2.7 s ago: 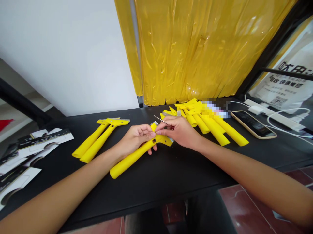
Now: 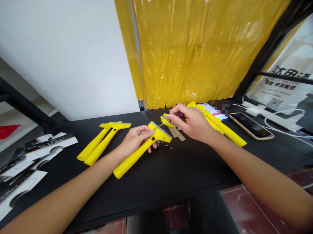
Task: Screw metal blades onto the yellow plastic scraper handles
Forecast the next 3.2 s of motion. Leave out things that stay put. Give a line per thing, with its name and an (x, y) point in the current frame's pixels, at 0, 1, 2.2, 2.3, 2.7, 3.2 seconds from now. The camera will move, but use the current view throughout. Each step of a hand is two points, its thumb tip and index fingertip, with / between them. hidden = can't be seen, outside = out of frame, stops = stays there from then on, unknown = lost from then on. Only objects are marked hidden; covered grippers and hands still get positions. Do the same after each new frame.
yellow plastic scraper with metal blade: (143, 148) (145, 149) (134, 139) (135, 140) (135, 142) (135, 143)
small screwdriver: (171, 120) (172, 122) (162, 122) stops
left hand: (157, 132)/(154, 136) (158, 133)/(155, 136) (141, 121)/(137, 121) (142, 121)/(137, 121) (144, 124)/(140, 125) (145, 124)/(141, 125)
right hand: (169, 118)/(172, 121) (169, 124)/(169, 119) (163, 126)/(164, 122) (164, 123)/(165, 122) (163, 124)/(164, 124) (165, 123)/(165, 127)

